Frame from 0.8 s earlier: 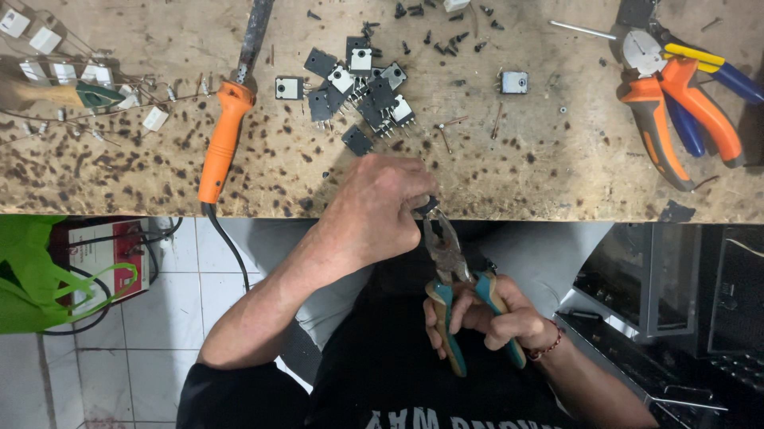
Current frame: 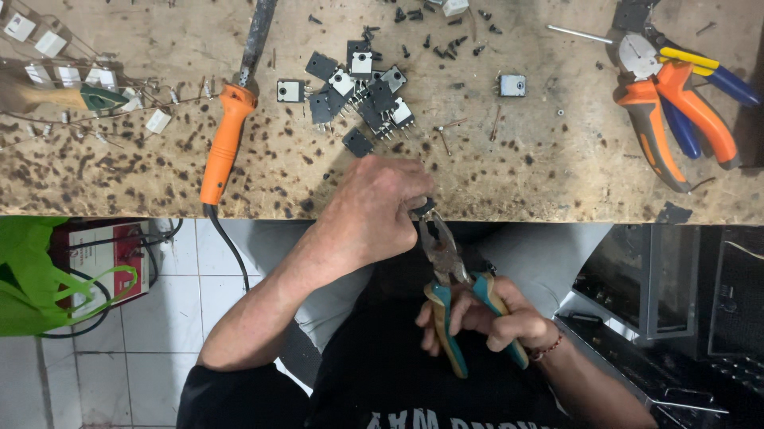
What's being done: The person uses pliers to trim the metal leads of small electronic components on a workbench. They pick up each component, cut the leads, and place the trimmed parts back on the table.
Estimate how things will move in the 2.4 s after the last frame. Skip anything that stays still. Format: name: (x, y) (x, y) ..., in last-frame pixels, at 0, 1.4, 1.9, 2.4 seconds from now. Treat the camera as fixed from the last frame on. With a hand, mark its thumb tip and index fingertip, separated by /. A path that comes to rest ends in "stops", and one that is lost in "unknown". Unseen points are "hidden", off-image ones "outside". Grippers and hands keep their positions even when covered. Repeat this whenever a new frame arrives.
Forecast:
pliers with teal and tan handles: (457, 284) (457, 271) (453, 279) (450, 303)
left hand: (381, 212)/(399, 217) (387, 216)/(400, 220) (347, 129)/(381, 115) (383, 36)/(412, 33)
right hand: (489, 344)/(454, 333) (471, 313)/(466, 308) (469, 319)/(454, 310) (477, 340)/(463, 316)

